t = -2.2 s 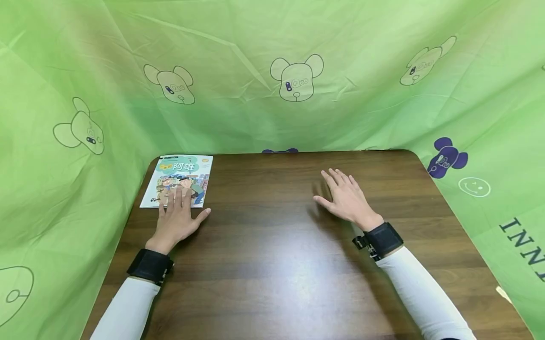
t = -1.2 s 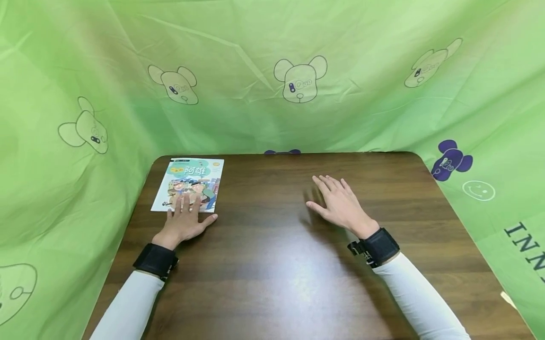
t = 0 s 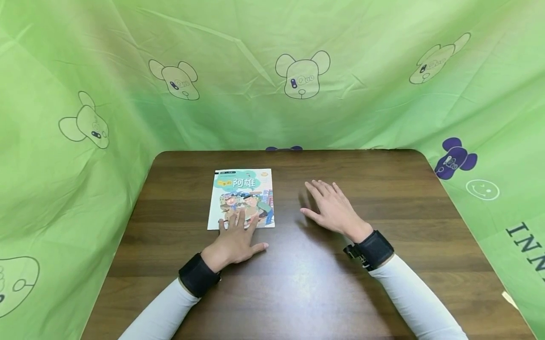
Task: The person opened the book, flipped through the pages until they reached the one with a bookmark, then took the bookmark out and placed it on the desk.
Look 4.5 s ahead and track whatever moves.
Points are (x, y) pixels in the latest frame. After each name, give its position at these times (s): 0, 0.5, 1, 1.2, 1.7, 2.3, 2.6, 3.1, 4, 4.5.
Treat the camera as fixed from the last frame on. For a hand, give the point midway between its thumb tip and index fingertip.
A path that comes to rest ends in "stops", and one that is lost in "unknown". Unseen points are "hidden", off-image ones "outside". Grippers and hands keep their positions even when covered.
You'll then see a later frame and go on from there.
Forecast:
illustrated children's book: (242, 197) (250, 200) (250, 200) (255, 203) (268, 209) (274, 211) (279, 212) (279, 212) (277, 211) (273, 209)
right hand: (310, 197) (289, 209) (274, 220) (277, 224) (294, 232) (305, 235) (310, 235) (307, 224) (306, 232) (305, 234)

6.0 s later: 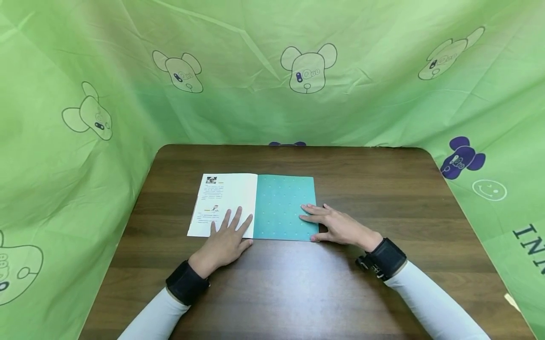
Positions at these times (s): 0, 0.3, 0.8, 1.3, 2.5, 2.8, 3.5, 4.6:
right hand: (313, 230) (317, 228) (317, 226) (314, 217) (320, 204) (314, 222) unknown

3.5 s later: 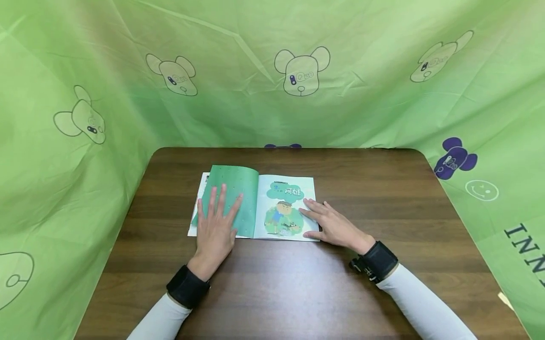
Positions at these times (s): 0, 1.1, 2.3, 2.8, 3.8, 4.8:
left hand: (242, 214) (258, 230) (265, 234) (268, 232) (264, 231) (244, 212)

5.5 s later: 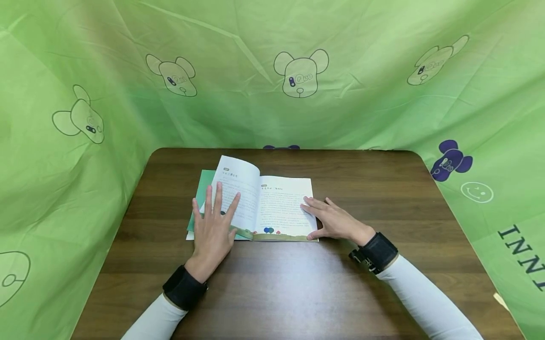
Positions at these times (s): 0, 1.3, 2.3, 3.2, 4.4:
left hand: (241, 214) (260, 234) (264, 234) (268, 229) (253, 206)
right hand: (311, 223) (311, 227) (307, 221) (308, 204) unknown

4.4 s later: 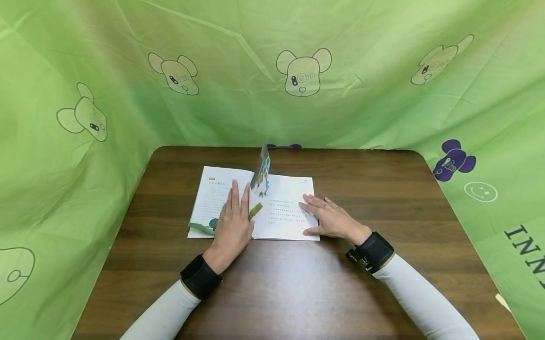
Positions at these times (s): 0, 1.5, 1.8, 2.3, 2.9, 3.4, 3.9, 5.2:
left hand: (255, 204) (261, 224) (262, 224) unknown

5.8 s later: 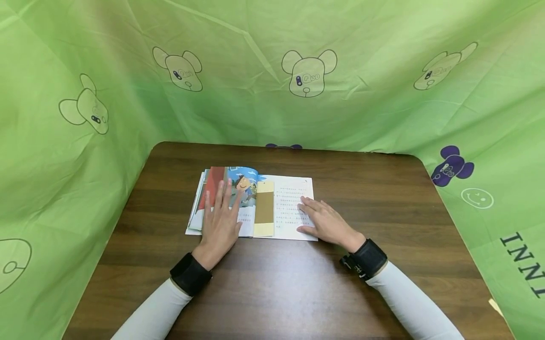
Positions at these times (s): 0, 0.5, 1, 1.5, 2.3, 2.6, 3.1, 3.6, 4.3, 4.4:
tan and cream bookmark: (265, 208) (265, 208) (265, 208) (265, 208) (264, 207) (264, 207) (287, 203) (324, 204) (337, 206) (337, 207)
left hand: (246, 208) (254, 219) stops

